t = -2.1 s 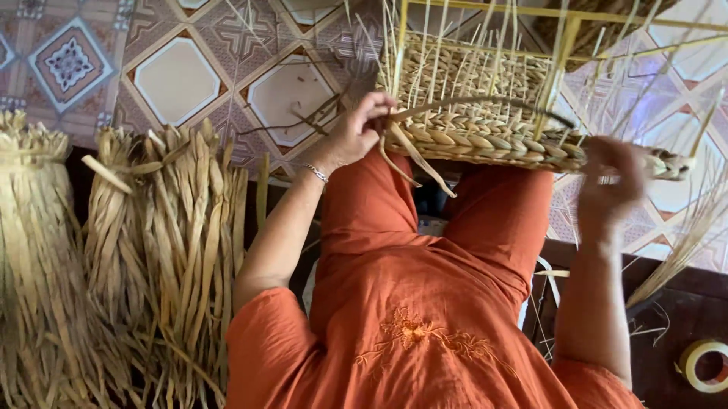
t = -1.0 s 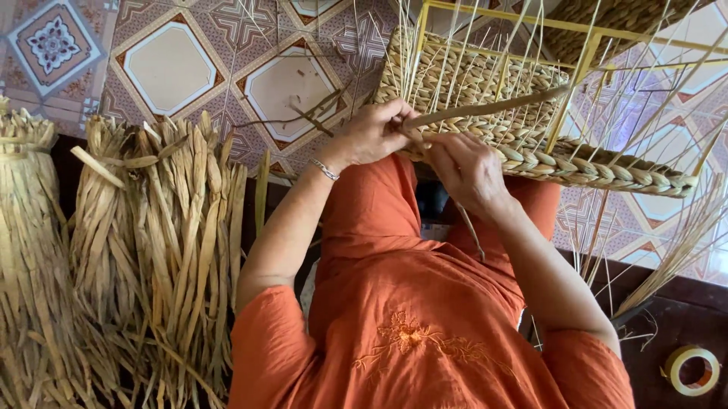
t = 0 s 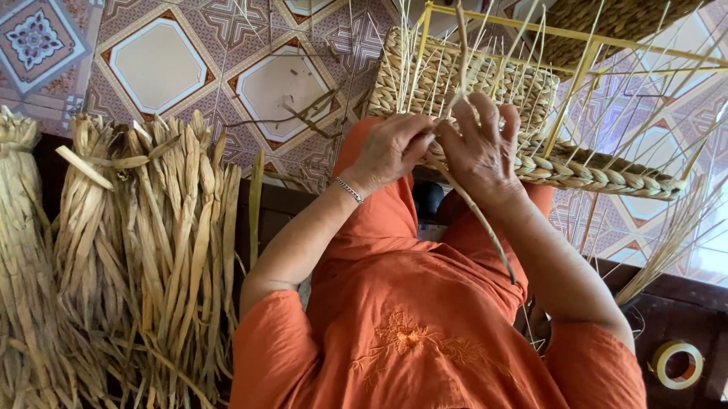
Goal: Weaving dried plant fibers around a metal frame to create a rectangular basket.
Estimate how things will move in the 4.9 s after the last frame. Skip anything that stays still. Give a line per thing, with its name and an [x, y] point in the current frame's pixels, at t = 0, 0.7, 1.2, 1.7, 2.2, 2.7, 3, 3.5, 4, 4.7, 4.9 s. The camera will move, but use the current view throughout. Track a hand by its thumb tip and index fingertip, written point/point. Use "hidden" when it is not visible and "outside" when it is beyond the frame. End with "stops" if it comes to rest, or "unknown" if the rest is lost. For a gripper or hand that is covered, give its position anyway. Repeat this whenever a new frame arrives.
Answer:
woven basket on yellow metal frame: [500, 108] [499, 106] [506, 108] [506, 107] [510, 105] [515, 105] [512, 104] [503, 103] [459, 110] [442, 105] [451, 109]
thin brown dried fiber strand: [483, 222] [439, 212] [481, 225] [510, 177] [455, 144] [565, 107] hidden hidden hidden hidden hidden
long greenish-tan dried fiber strand: [256, 204] [256, 204] [256, 204] [256, 204] [256, 204] [256, 204] [256, 204] [256, 204] [256, 204] [232, 185] [285, 172]
left hand: [429, 135]/[428, 132] [422, 149]/[416, 138] [435, 121]/[430, 113] [432, 129]/[450, 122] [441, 126]/[439, 115] [450, 139]/[444, 135] [442, 145]/[438, 142] [451, 114]/[447, 99] [220, 162]/[219, 159] [258, 196]/[252, 192] [304, 180]/[299, 178]
right hand: [432, 138]/[442, 120] [440, 134]/[439, 139] [462, 158]/[467, 156] [460, 138]/[463, 127] [452, 147]/[452, 131] [462, 134]/[478, 132] [464, 136]/[487, 141] [470, 143]/[482, 147] [457, 153]/[466, 164] [460, 154]/[462, 158] [440, 159]/[440, 155]

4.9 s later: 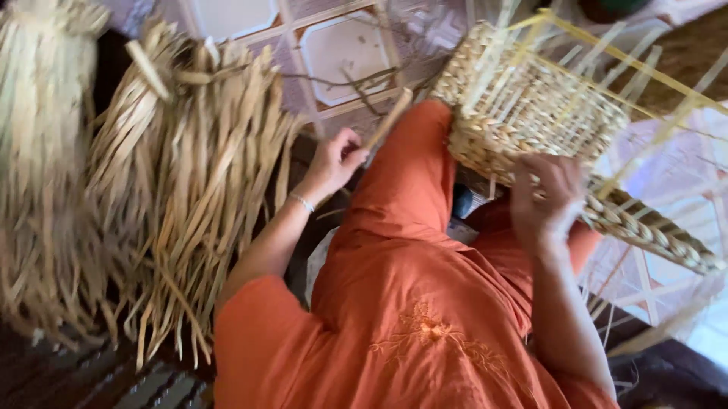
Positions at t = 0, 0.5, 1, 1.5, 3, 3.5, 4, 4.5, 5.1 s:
woven basket on yellow metal frame: [552, 119] [589, 135] [597, 137] [602, 141] [594, 140] [603, 145] [602, 146] [603, 144] [579, 133]
long greenish-tan dried fiber strand: [378, 134] [570, 254] outside [630, 259] [634, 250] [560, 171] [576, 250] [570, 247] [555, 232]
left hand: [360, 149]/[355, 145] [497, 154]/[503, 140] [523, 152]/[520, 145] [506, 170]/[498, 169] [522, 150]/[540, 149] [535, 181]/[559, 157] [536, 191]/[541, 180] [535, 173]/[542, 165] [530, 139]/[536, 119]
right hand: [519, 166]/[523, 162] outside/[719, 210] [662, 215]/[679, 211] [544, 164]/[553, 169] [536, 186]/[545, 183] [558, 168]/[570, 170] [559, 175]/[565, 185] [554, 179]/[558, 178] [558, 189]/[570, 194]

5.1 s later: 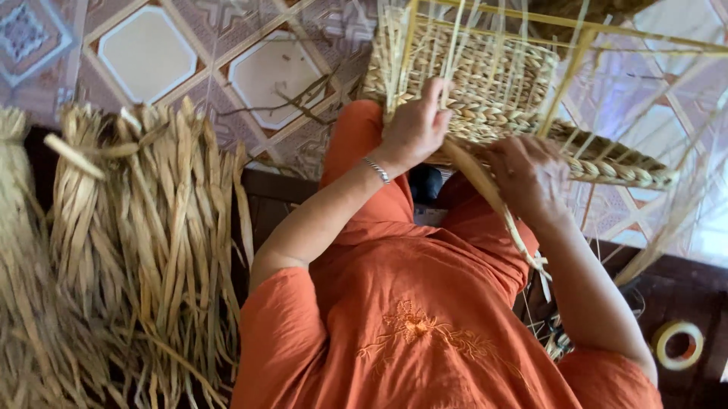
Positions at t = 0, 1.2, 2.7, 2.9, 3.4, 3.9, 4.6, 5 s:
woven basket on yellow metal frame: [489, 93] [451, 99] [536, 97] [533, 96] [530, 100] [545, 100] stops
long greenish-tan dried fiber strand: [491, 195] hidden [497, 204] [494, 202] [498, 175] [677, 164] [623, 180] [509, 171]
long pale dried fiber strand: [243, 210] [296, 156] [691, 174] [686, 180] [624, 176] [661, 211] [583, 176] [678, 229]
left hand: [450, 111]/[447, 91] [310, 168]/[310, 165] [452, 159]/[450, 160] [453, 142]/[457, 144] [469, 120]/[479, 119] [478, 162]/[500, 136] [486, 142]/[489, 141] [499, 130]/[507, 102]
right hand: [486, 153]/[498, 154] [428, 167]/[424, 158] [471, 150]/[488, 147] [472, 147]/[491, 145] [488, 187]/[506, 163] [518, 143]/[521, 144] [506, 140]/[531, 146] [515, 167]/[536, 164]

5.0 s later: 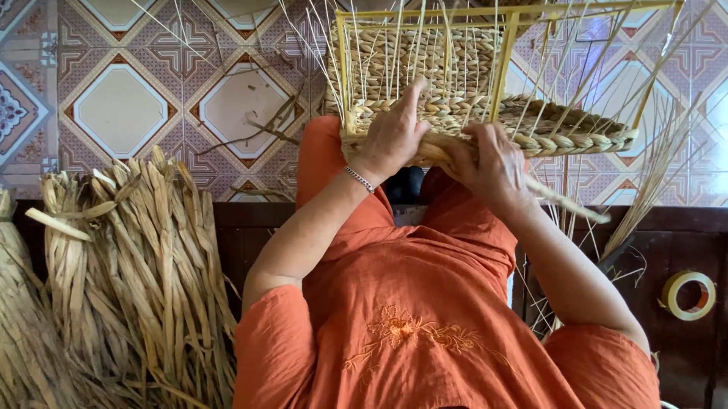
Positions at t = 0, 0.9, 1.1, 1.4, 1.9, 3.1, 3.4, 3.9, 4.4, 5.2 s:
long greenish-tan dried fiber strand: [444, 157] [546, 141] [558, 134] [451, 140] [467, 138] [577, 195] [608, 139] [570, 146] [555, 178] [475, 161]
long pale dried fiber strand: [552, 195] [560, 187] [560, 191] [497, 186] [488, 174] [466, 145] [480, 155] [505, 171] [461, 168] [552, 158]
left hand: [426, 120]/[421, 92] [438, 153]/[445, 133] [440, 144]/[440, 141] [450, 161]/[438, 149] [431, 144]/[431, 141] [433, 140]/[453, 126] [446, 157]/[453, 139] [453, 137]/[447, 130] [445, 130]/[440, 125] [449, 133]/[463, 129]
right hand: [448, 152]/[467, 144] [458, 139]/[453, 136] [451, 134]/[453, 123] [459, 135]/[470, 140] [460, 135]/[468, 133] [474, 160]/[484, 147] [474, 135]/[477, 131] [469, 137]/[483, 136] [467, 147]/[487, 150] [479, 169]/[491, 160]

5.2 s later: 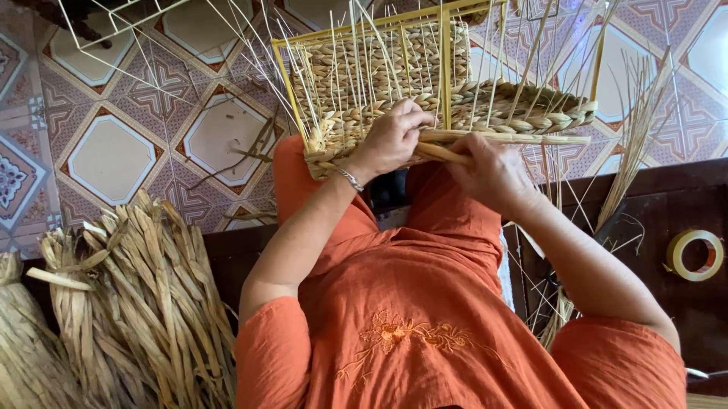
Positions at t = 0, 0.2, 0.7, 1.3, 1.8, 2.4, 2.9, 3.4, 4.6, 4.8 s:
long greenish-tan dried fiber strand: [446, 155] [438, 141] [439, 137] [443, 130] [447, 139] [529, 149] [532, 152] hidden [468, 162] [468, 172]
long pale dried fiber strand: [523, 139] [546, 141] [507, 210] [502, 198] [496, 210] [616, 129] [443, 49] [426, 44] [537, 106] [514, 120]
left hand: [418, 130]/[431, 124] [424, 151]/[437, 129] [445, 160]/[430, 152] [430, 150]/[424, 146] [431, 121]/[421, 114] [427, 125]/[438, 108] [427, 119]/[425, 95] [428, 129]/[431, 132] [436, 112]/[424, 115] [435, 112]/[423, 113]
right hand: [451, 161]/[461, 151] [455, 140]/[455, 138] [449, 134]/[462, 136] [433, 137]/[457, 130] [445, 145]/[460, 140] [450, 123]/[454, 115] [453, 113]/[453, 96] [447, 101]/[446, 83] [549, 132]/[535, 144] [524, 144]/[516, 135]

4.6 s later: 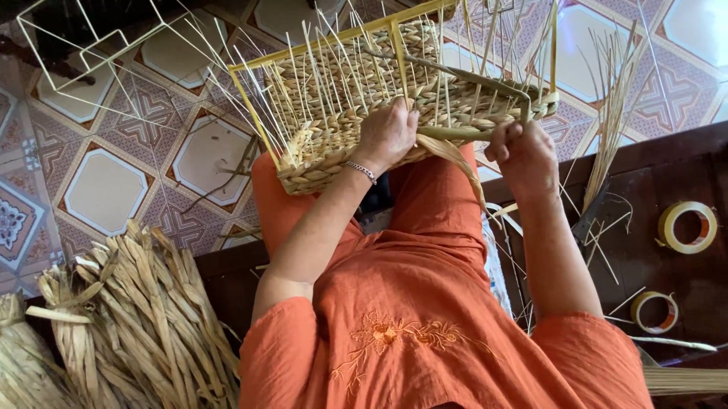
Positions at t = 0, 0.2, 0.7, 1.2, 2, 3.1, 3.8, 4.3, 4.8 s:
woven basket on yellow metal frame: [381, 97] [378, 97] [376, 92] [368, 99] [343, 106] [347, 112] [352, 111] stops
long greenish-tan dried fiber strand: [455, 157] [456, 168] [432, 161] [432, 161] [432, 161] [466, 80] [409, 134] [493, 148] [404, 155]
long pale dried fiber strand: [512, 97] [489, 113] [561, 108] [517, 124] [498, 139] [440, 197] [436, 196] [429, 193] [401, 166]
left hand: [417, 111]/[406, 115] [416, 111]/[404, 113] [327, 143]/[313, 124] [253, 150]/[265, 140] [298, 135]/[296, 128] [372, 149]/[378, 147] [391, 156]/[379, 156] [371, 161]/[365, 153] [382, 130]/[375, 103]
right hand: [529, 121]/[517, 134] [505, 135]/[495, 128] [568, 96]/[563, 91] [568, 109]/[560, 113] [459, 165]/[467, 167] [380, 123]/[388, 123] [427, 126]/[436, 130] [392, 145]/[414, 141] [411, 166]/[419, 162]

